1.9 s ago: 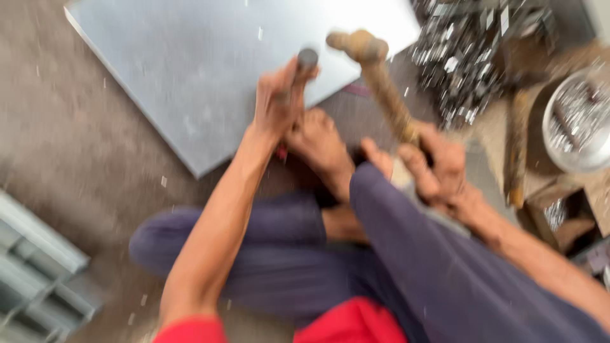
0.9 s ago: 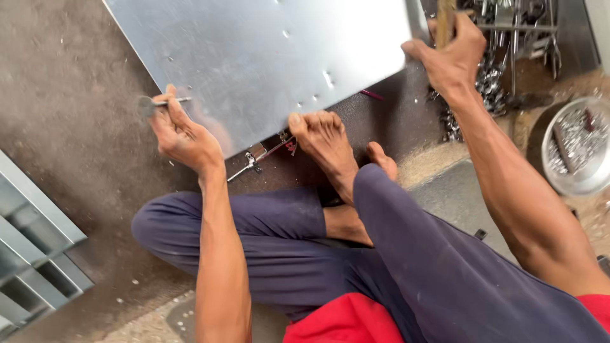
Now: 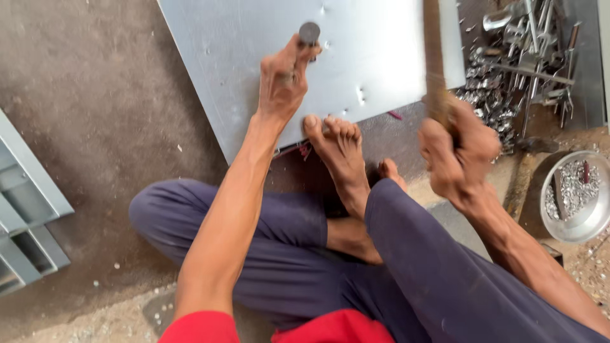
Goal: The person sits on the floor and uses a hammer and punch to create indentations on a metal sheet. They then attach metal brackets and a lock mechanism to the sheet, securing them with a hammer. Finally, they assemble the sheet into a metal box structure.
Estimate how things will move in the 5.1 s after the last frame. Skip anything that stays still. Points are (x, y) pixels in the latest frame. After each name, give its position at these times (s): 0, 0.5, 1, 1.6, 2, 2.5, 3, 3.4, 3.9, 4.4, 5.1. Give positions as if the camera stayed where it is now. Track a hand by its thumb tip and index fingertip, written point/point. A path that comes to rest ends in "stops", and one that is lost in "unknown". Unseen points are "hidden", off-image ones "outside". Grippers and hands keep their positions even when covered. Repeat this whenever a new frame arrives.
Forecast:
wooden-handled ball-peen hammer: (434, 57) (398, 75) (405, 75) (427, 170) (414, 161) stops
steel punch with round head: (309, 40) (306, 42) (330, 35) (297, 167) (318, 199) stops
sliding latch bolt with hasp: (294, 148) (294, 148) (294, 148) (294, 148) (294, 148) (283, 155) (278, 155) (271, 154) stops
pink pen: (394, 115) (394, 115) (394, 115) (394, 115) (380, 107) (387, 112) stops
small shiny metal bracket: (263, 158) (263, 158) (263, 158) (263, 158) (263, 158) (263, 158) (263, 158) (255, 160) (249, 163) (253, 169) (183, 164)
left hand: (314, 45)/(313, 41) (309, 39)/(309, 37) (330, 45)/(328, 43) (296, 171)/(293, 162) (271, 143)/(252, 126) (264, 183)/(268, 145) (248, 172)/(253, 154) (265, 167)/(257, 149) (254, 172)/(251, 146) (264, 175)/(259, 159) (200, 171)/(191, 156)
right hand: (434, 120)/(428, 112) (394, 144)/(400, 124) (410, 127)/(412, 129) (444, 201)/(450, 184) (398, 108)/(394, 93) (299, 162)/(283, 130) (304, 144)/(307, 132) (301, 152)/(287, 150) (304, 142)/(296, 134) (303, 150)/(285, 148) (293, 129)/(296, 104)

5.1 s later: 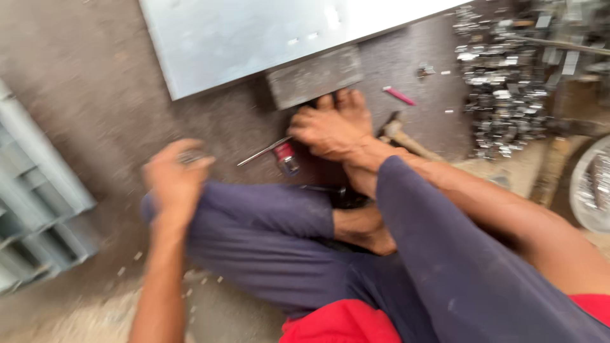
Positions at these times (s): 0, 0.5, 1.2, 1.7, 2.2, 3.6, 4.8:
galvanized metal panel with folded rim: (286, 30) (286, 30) (286, 30) (286, 30) (286, 30) outside outside
rectangular steel anvil block: (315, 77) (315, 77) (315, 77) (315, 77) (315, 77) (315, 77) (298, 48)
small shiny metal bracket: (191, 157) (317, 105) (344, 94) (361, 81) (369, 94) hidden hidden
left hand: (207, 163)/(199, 149) (311, 117)/(307, 98) (355, 105)/(354, 97) (368, 98)/(370, 88) (365, 107)/(364, 97) (300, 61)/(284, 4) outside
right hand: (300, 117)/(302, 90) (471, 28)/(486, 13) outside (382, 100)/(386, 90) (379, 92)/(376, 86) outside (279, 48)/(313, 16)

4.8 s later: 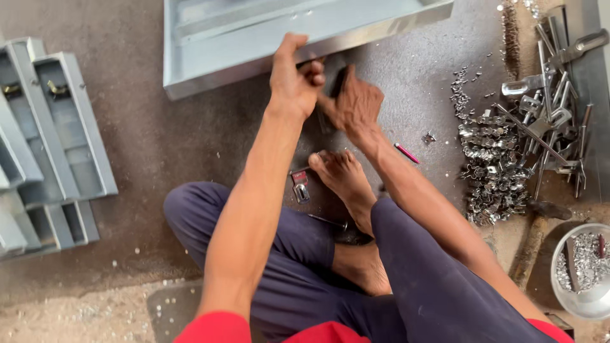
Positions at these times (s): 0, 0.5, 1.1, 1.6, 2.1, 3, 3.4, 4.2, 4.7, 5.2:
galvanized metal panel with folded rim: (300, 24) (289, 78) (288, 76) (291, 79) (290, 74) (322, 67) (336, 81) (336, 54) (315, 47) (315, 47)
wooden-handled ball-peen hammer: (433, 206) (433, 206) (420, 211) (394, 135) (386, 130) (421, 80) (391, 140) (413, 162) (414, 194) (414, 194)
small shiny metal bracket: hidden hidden hidden hidden hidden hidden hidden hidden (434, 142) (391, 102)
left hand: (299, 38)/(301, 43) (314, 143)/(314, 143) (314, 130)/(308, 118) (315, 130)/(301, 114) (313, 130)/(295, 113) (331, 121)/(322, 114) (322, 124)/(307, 107) (317, 117)/(302, 107) (428, 138)/(439, 140) (385, 113)/(392, 101)
right hand: (316, 97)/(348, 79) (384, 124)/(387, 127) (330, 174)/(321, 160) (401, 180)/(395, 183) (322, 176)/(312, 158) (405, 125)/(417, 126) (400, 167)/(398, 176) (333, 169)/(333, 162) (467, 133)/(479, 124) (496, 106)/(495, 102)

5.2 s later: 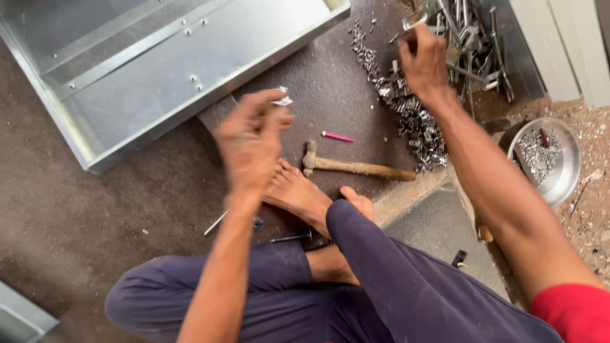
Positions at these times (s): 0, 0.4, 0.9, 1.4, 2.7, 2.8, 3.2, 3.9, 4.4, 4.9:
galvanized metal panel with folded rim: (162, 57) (162, 57) (162, 57) (162, 57) (92, 69) (97, 71) (224, 78) (216, 81) (242, 95) (241, 91)
wooden-handled ball-peen hammer: (358, 168) (358, 168) (358, 168) (358, 168) (358, 168) (358, 168) (358, 168) (358, 168) (360, 160) (297, 152)
small shiny metal bracket: (282, 97) (307, 111) (301, 129) (299, 142) (130, 42) (108, 29) hidden hidden hidden hidden
left hand: (282, 111)/(282, 96) (306, 125)/(305, 116) (296, 139)/(298, 131) (290, 144)/(289, 131) unknown
right hand: (400, 38)/(397, 34) (333, 110)/(333, 110) (320, 123)/(319, 115) (305, 138)/(298, 126) (100, 11)/outside (121, 39)/outside (259, 104)/(265, 118) (297, 134)/(306, 110) (388, 172)/(391, 158) (337, 174)/(344, 180)

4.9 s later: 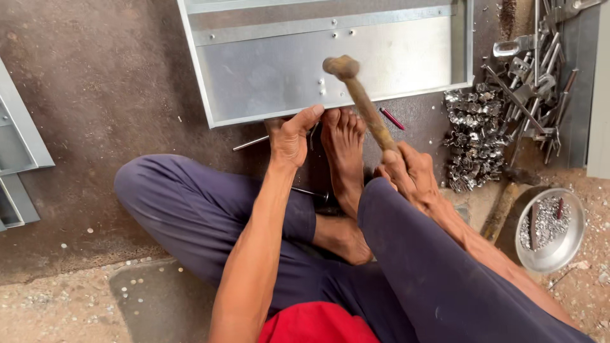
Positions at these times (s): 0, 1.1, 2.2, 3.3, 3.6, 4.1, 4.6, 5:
galvanized metal panel with folded rim: (329, 43) (325, 20) (338, 11) (343, 20) (341, 14) (329, 2) (295, 21) (396, 30)
wooden-handled ball-peen hammer: (368, 112) (389, 127) (398, 147) (426, 81) (462, 94) (426, 131) (459, 142) (459, 142)
sliding latch bolt with hasp: (257, 141) (257, 141) (257, 141) (257, 141) (257, 141) (257, 141) (257, 141) (273, 138)
left hand: (318, 111)/(300, 93) (313, 106)/(296, 83) (309, 84)/(319, 81) (260, 56)/(234, 44) (255, 57)/(233, 43) (254, 46)/(224, 36) unknown
right hand: (387, 152)/(387, 163) (391, 175)/(399, 168) (337, 80)/(340, 62) (343, 128)/(348, 121) (323, 121)/(325, 116) (434, 163)/(441, 169) (380, 134)/(378, 121) (467, 107)/(441, 107)

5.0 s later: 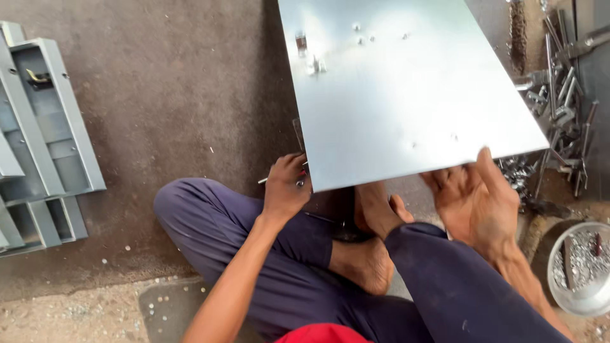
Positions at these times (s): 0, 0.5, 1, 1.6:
galvanized metal panel with folded rim: (400, 81) (371, 91) (360, 89) (360, 89)
sliding latch bolt with hasp: (294, 171) (274, 180) (260, 168) (323, 98)
left hand: (303, 165)/(304, 154) (315, 174)/(311, 166) (268, 164)/(272, 151) (335, 106)/(334, 99)
right hand: (469, 146)/(446, 145) (417, 159)/(400, 154) (503, 88)/(500, 84) (485, 78)/(485, 74)

